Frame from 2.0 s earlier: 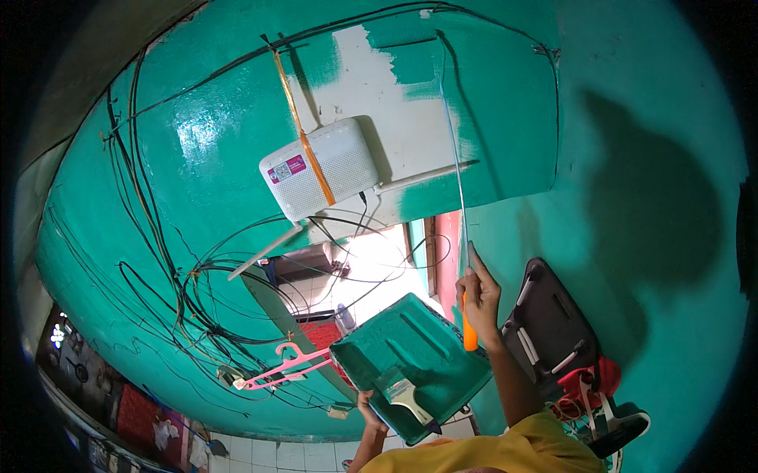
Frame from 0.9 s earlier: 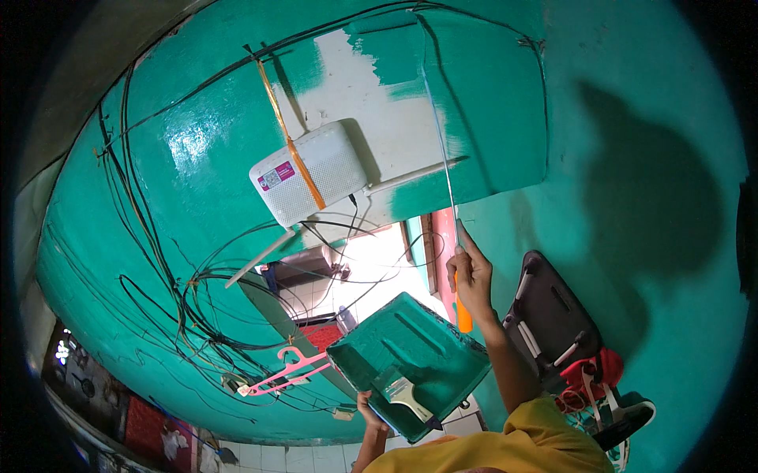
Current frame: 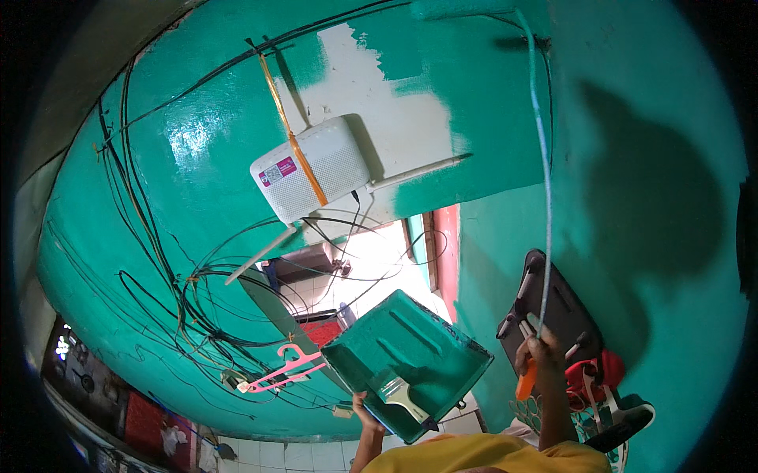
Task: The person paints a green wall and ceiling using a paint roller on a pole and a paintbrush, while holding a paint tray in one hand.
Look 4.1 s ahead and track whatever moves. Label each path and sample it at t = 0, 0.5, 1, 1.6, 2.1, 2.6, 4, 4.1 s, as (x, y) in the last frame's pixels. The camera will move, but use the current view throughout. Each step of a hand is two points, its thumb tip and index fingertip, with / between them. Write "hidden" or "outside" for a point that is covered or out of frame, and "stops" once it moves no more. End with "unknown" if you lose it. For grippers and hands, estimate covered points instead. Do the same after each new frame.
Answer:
long paint roller with orange handle: (547, 183) (517, 199) (464, 195) (441, 160) (436, 141) (436, 148) (447, 237) (448, 238)
right hand: (530, 343)/(525, 317) (529, 374)/(525, 344) (504, 314)/(504, 288) (482, 262)/(479, 233) (475, 238)/(472, 208) (469, 242)/(472, 214) (487, 345)/(486, 325) (488, 346)/(486, 325)

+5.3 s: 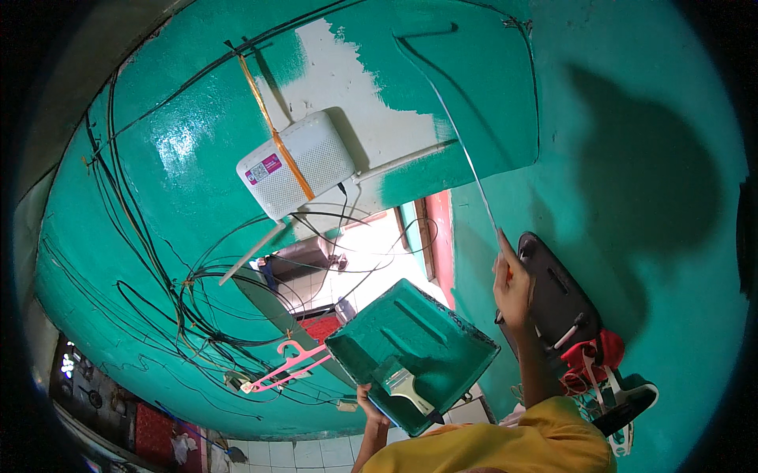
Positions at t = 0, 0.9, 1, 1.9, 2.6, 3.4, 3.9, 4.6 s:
long paint roller with orange handle: (470, 163) (461, 136) (463, 142) (469, 140) (468, 122) (482, 114) (482, 120) (477, 101)
right hand: (506, 259)/(504, 234) (498, 234)/(497, 208) (499, 237)/(498, 211) (499, 235)/(499, 209) (498, 215)/(498, 189) (503, 204)/(506, 178) (508, 211)/(508, 187) (498, 183)/(501, 161)

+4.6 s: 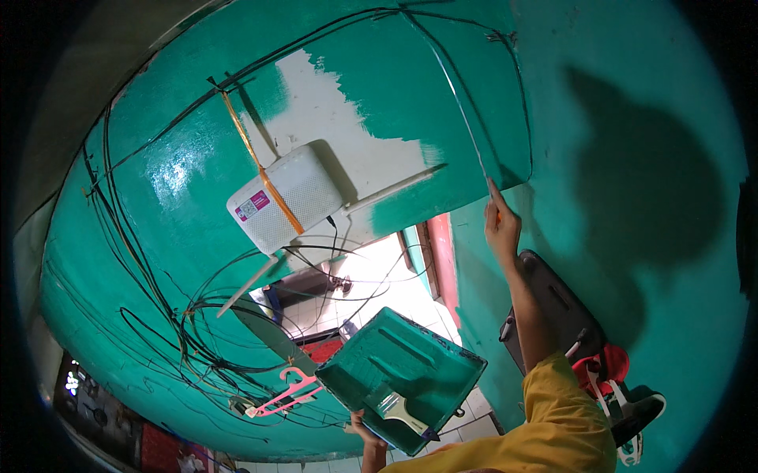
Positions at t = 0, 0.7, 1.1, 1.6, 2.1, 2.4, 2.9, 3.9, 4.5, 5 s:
long paint roller with orange handle: (465, 121) (494, 157) (486, 111) (478, 87) (498, 212) (506, 224) (514, 167) (512, 278) (504, 214) (546, 207)
right hand: (492, 203)/(493, 181) (518, 239)/(517, 219) (509, 193)/(510, 170) (502, 166)/(501, 142) (518, 295)/(518, 280) (522, 317)/(523, 304) (531, 245)/(530, 228) (531, 362)/(533, 348) (526, 301)/(527, 288) (539, 338)/(539, 329)

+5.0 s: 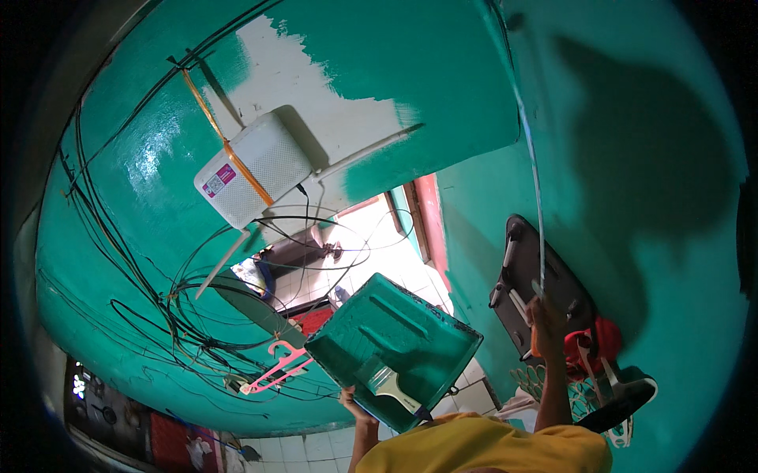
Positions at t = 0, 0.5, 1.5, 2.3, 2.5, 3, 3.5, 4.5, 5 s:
long paint roller with orange handle: (535, 171) (480, 172) (352, 195) (361, 199) (365, 168) (381, 187) (376, 183) (360, 166) (376, 214)
green paint tray with paintbrush: (392, 350) (393, 353) (372, 366) (368, 364) (372, 363) (368, 364) (368, 365) (365, 362) (355, 370)
left hand: (350, 387)/(355, 376) (353, 389)/(359, 377) (340, 405)/(345, 392) (337, 404)/(342, 393) (338, 402)/(344, 391) (334, 404)/(339, 391) (335, 405)/(339, 393) (326, 405)/(331, 393) (317, 413)/(322, 401)
right hand: (527, 310)/(528, 300) (489, 312)/(482, 293) (381, 293)/(373, 266) (392, 298)/(387, 268) (393, 271)/(386, 240) (408, 283)/(403, 255) (402, 277)/(397, 250) (389, 263)/(383, 234) (420, 324)/(412, 297)

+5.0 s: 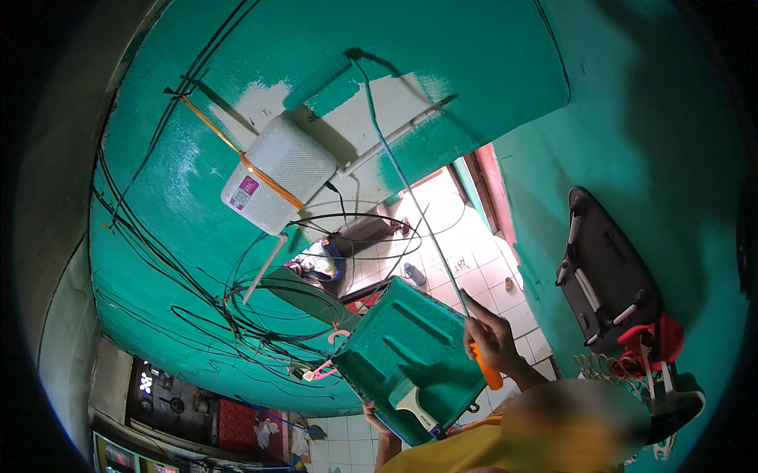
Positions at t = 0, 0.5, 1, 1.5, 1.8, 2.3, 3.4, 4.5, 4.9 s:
long paint roller with orange handle: (416, 203) (459, 180) (491, 218) (467, 193) (461, 173) (456, 171) (504, 190) (513, 216) (521, 201)
green paint tray with paintbrush: (411, 359) (424, 357) (434, 354) (435, 350) (436, 347) (434, 351) stops
left hand: (370, 404)/(376, 392) (381, 400)/(386, 391) (388, 398)/(393, 391) (391, 394)/(397, 383) (394, 392)/(399, 381) (392, 394)/(398, 386) (384, 402)/(389, 396) stops
right hand: (468, 322)/(460, 292) (498, 297)/(491, 264) (525, 334)/(522, 305) (504, 311)/(498, 281) (499, 287)/(492, 252) (493, 285)/(490, 247) (531, 284)/(529, 264) (534, 307)/(534, 289) (545, 293)/(545, 275)

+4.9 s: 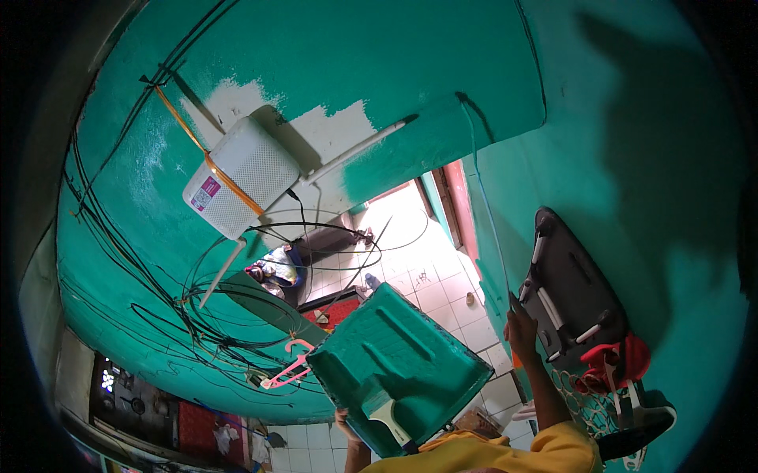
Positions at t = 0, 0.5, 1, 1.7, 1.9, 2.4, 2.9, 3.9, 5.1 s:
long paint roller with orange handle: (489, 219) (483, 219) (478, 232) (475, 270) (467, 263) (453, 248) (545, 269) (567, 243) (586, 246)
left hand: (342, 409)/(347, 406) (345, 408)/(349, 406) (341, 406)/(346, 403) (344, 409)/(350, 405) (344, 412)/(349, 408) (337, 408)/(345, 395) (346, 402)/(352, 392) (346, 408)/(349, 399) (348, 404)/(357, 392)
right hand: (508, 312)/(509, 293) (499, 311)/(500, 294) (496, 323)/(498, 305) (494, 347)/(496, 331) (484, 346)/(487, 329) (482, 343)/(484, 325) (552, 361)/(558, 345) (563, 330)/(569, 319) (574, 343)/(583, 331)

